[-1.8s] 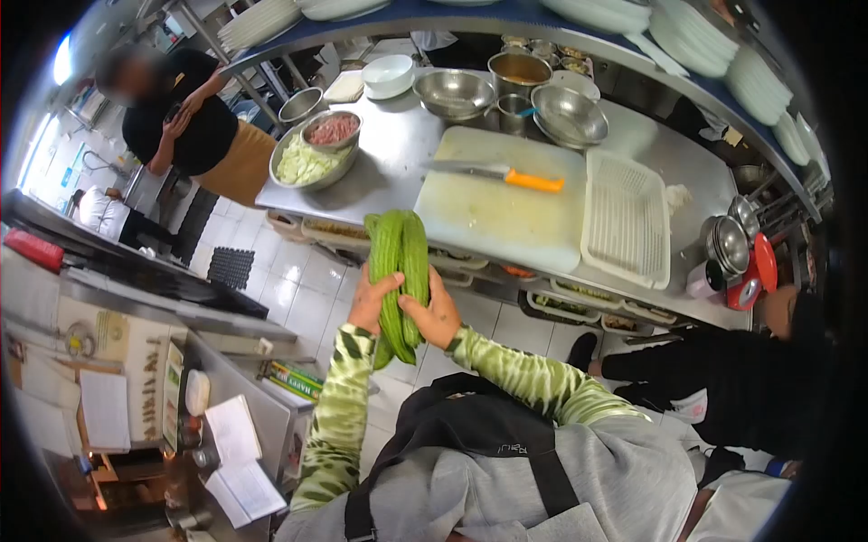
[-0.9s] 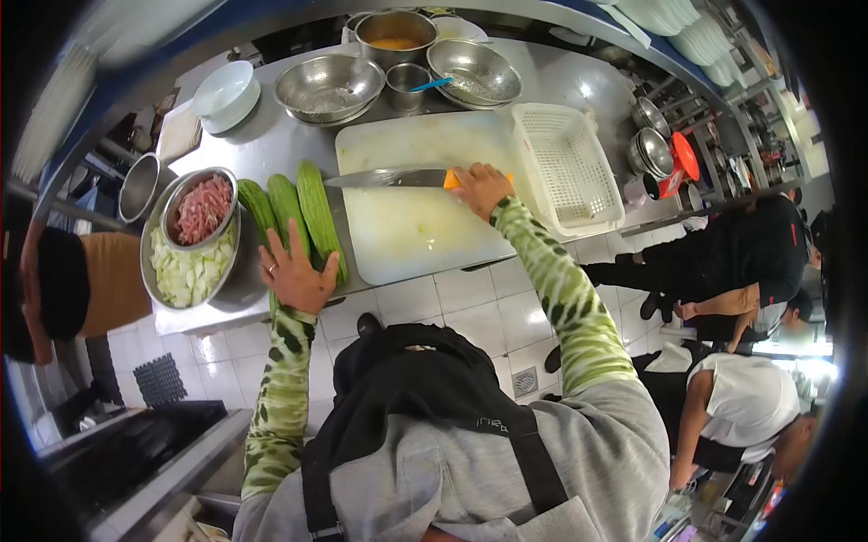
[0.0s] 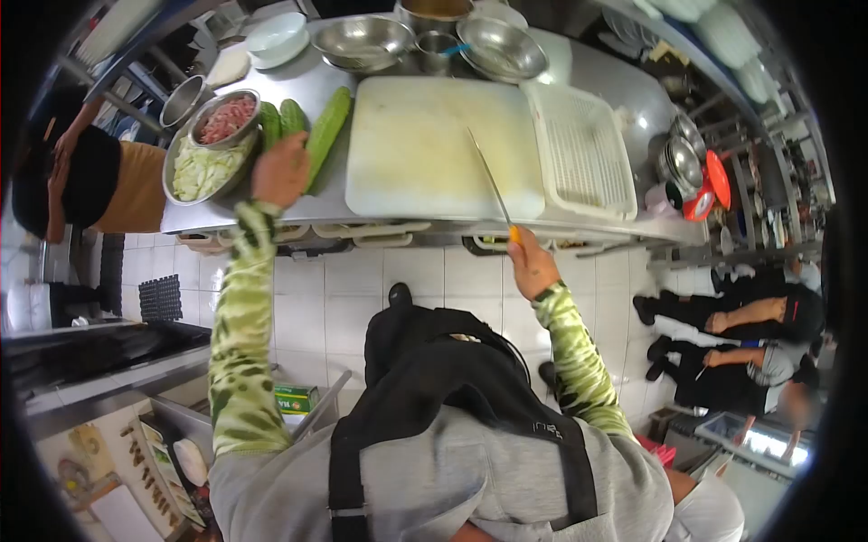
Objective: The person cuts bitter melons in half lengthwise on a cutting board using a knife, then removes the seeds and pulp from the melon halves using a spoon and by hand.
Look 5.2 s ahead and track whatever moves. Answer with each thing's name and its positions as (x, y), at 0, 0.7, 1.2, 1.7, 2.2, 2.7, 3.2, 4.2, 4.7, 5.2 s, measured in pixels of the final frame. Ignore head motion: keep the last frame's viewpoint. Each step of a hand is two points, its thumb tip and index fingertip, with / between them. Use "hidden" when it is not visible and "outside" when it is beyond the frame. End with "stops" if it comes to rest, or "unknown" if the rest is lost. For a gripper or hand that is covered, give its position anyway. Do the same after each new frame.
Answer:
knife with orange handle: (499, 201) (513, 192) (505, 199) (500, 187) (495, 186) (496, 179) (504, 126) (504, 126) (504, 126) (501, 167)
light green bitter melon: (325, 135) (433, 150) (440, 149) (441, 148) (444, 147) (442, 137) (429, 133) (443, 140) (400, 93) (367, 125)
left hand: (303, 153)/(304, 135) (406, 172)/(426, 133) (412, 168)/(435, 133) (412, 168)/(433, 131) (423, 167)/(434, 131) (420, 160)/(432, 120) (413, 154)/(416, 118) (424, 162)/(426, 127) (399, 112)/(397, 100) (352, 113)/(363, 114)
right hand: (511, 244)/(516, 225) (524, 229)/(533, 230) (527, 234)/(534, 236) (523, 207)/(531, 209) (514, 216)/(531, 191) (512, 212)/(529, 190) outside (535, 8)/(522, 9) (505, 130)/(504, 130) (515, 213)/(520, 196)

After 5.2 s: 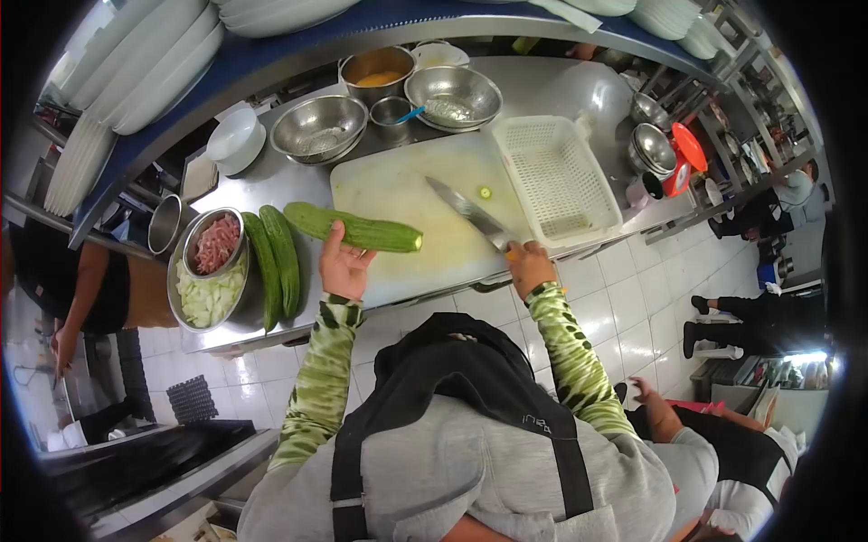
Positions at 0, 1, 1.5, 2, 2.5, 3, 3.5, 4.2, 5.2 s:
knife with orange handle: (486, 224) (487, 234) (483, 221) (464, 204) (466, 202) (459, 204) (461, 201) (462, 228) (479, 339)
light green bitter melon: (353, 230) (441, 224) (439, 224) (439, 225) (439, 225) (439, 221) (439, 207) (434, 207) (453, 203)
left hand: (336, 225)/(346, 220) (439, 218)/(429, 189) (436, 216)/(427, 190) (435, 216)/(426, 190) (440, 226)/(429, 197) (439, 233)/(430, 204) (441, 221)/(429, 193) (440, 240)/(432, 211) (475, 218)/(447, 180)
right hand: (510, 266)/(510, 248) (503, 238)/(492, 203) (492, 221)/(474, 191) (461, 202)/(451, 180) (463, 201)/(458, 169) (459, 202)/(453, 172) (463, 210)/(459, 169) (459, 220)/(454, 186) (492, 376)/(496, 332)

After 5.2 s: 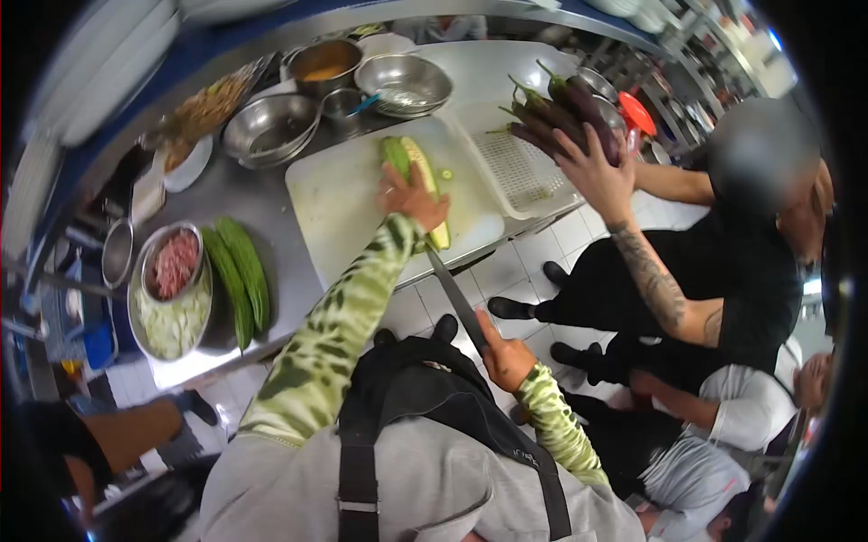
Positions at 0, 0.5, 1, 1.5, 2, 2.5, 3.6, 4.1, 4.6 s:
knife with orange handle: (468, 318) (448, 311) (391, 265) (423, 248) (408, 243) (397, 246) (399, 252) (336, 276) (499, 239)
green bitter melon: (248, 272) (248, 272) (254, 259) (333, 229) (327, 235) (268, 225) (242, 281) (280, 284) (270, 267)
left hand: (442, 199)/(409, 164) (305, 215)/(282, 190) (266, 256)/(246, 222) (327, 254)/(320, 214) (321, 263)/(312, 223) (288, 226)/(268, 219) (251, 269)/(239, 269) (283, 265)/(272, 272) (429, 195)/(432, 185)
right hand: (487, 354)/(485, 309) (473, 346)/(463, 301) (403, 275)/(390, 231) (418, 298)/(431, 227) (430, 281)/(416, 231) (419, 273)/(406, 226) (424, 288)/(407, 239) (354, 303)/(341, 253) (505, 276)/(519, 233)

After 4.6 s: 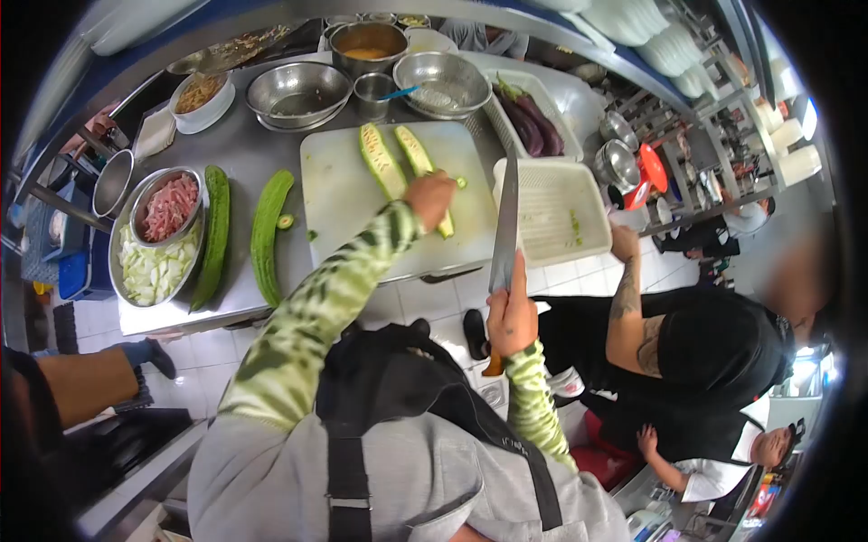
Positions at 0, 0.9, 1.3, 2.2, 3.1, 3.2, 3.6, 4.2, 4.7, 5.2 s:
knife with orange handle: (503, 257) (403, 246) (419, 233) (437, 226) (415, 189) (410, 201) (409, 186) (405, 199) (407, 209) (388, 284)
green bitter melon: (266, 233) (265, 235) (330, 201) (378, 209) (376, 207) (376, 208) (372, 187) (372, 186) (374, 189) (376, 192)
bitter melon half: (385, 168) (385, 168) (422, 172) (412, 165) stops
bitter melon half: (420, 165) (420, 165) (444, 181) (449, 172) stops
left hand: (441, 199)/(446, 190) (273, 222)/(252, 198) (348, 185)/(334, 142) (378, 189)/(368, 161) (377, 191)/(368, 162) (376, 190)/(367, 160) (369, 216)/(366, 182) (366, 209)/(366, 176) (368, 222)/(369, 186) (369, 224)/(370, 186)
right hand: (501, 294)/(524, 255) (415, 269)/(413, 229) (421, 244)/(431, 202) (445, 228)/(436, 193) (415, 185)/(407, 157) (412, 197)/(405, 164) (405, 184)/(400, 153) (403, 200)/(400, 165) (407, 208)/(405, 171) (387, 279)/(393, 241)

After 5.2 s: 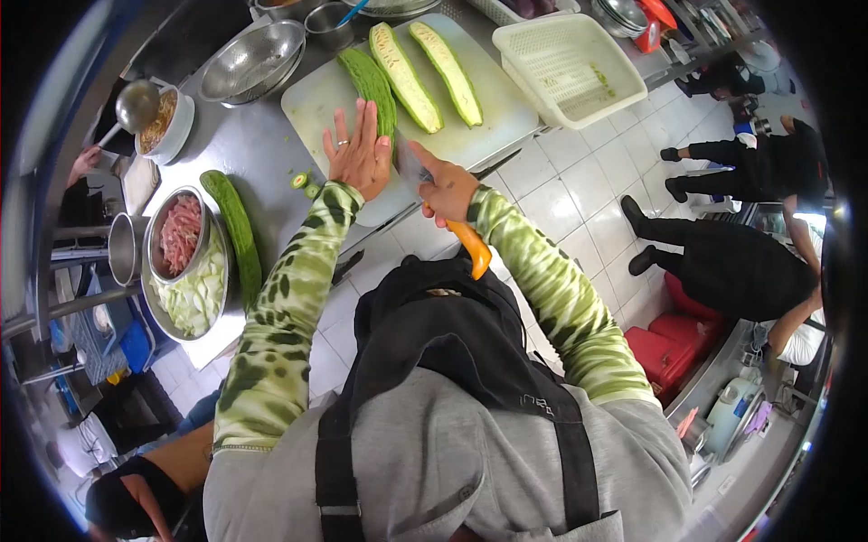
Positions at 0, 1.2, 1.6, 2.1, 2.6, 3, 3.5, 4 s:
knife with orange handle: (431, 196) (456, 203) (472, 189) (497, 142) (405, 183) (439, 159) (443, 163) (414, 168)
dark green bitter melon: (240, 240) (240, 240) (240, 240) (240, 240) (239, 219) (282, 211) (365, 152) (314, 236)
bitter melon half with red seeds: hidden (401, 97) (415, 104) (449, 100) (458, 95) stops
bitter melon half with red seeds: hidden (368, 113) (381, 116) (365, 108) (369, 104) (398, 84) stops
left hand: (385, 143)/(367, 106) (360, 109)/(349, 86) (372, 109)/(360, 85) (356, 114)/(347, 101) (268, 225)/(239, 189) (283, 195)/(249, 168) (380, 144)/(353, 102) (309, 227)/(302, 196)
right hand: (427, 191)/(417, 149) (465, 211)/(455, 170) (489, 209)/(475, 157) (509, 158)/(501, 114) (424, 205)/(405, 156) (449, 173)/(431, 124) (447, 170)/(430, 121) (445, 193)/(418, 144)

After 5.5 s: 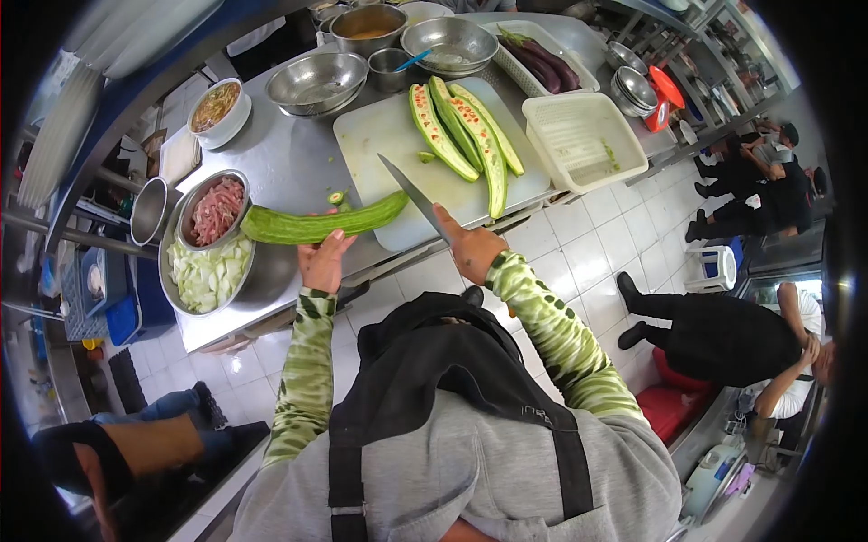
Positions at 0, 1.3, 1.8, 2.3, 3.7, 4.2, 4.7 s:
knife with orange handle: (437, 221) (425, 215) (390, 232) (531, 205) (576, 160) (486, 134) (479, 130)
dark green bitter melon: (323, 226) (353, 236) (325, 265) (410, 192) (411, 158) (426, 163) (415, 157)
left hand: (337, 233)/(323, 213) (353, 224)/(349, 218) (327, 252)/(323, 241) (418, 176)/(397, 157) (421, 158)/(393, 140) (427, 152)/(399, 137) (412, 150)/(395, 122)
right hand: (463, 254)/(443, 206) (427, 256)/(433, 201) (413, 251)/(399, 202) (544, 229)/(535, 175) (590, 168)/(563, 137) (493, 129)/(459, 111) (486, 126)/(459, 110)

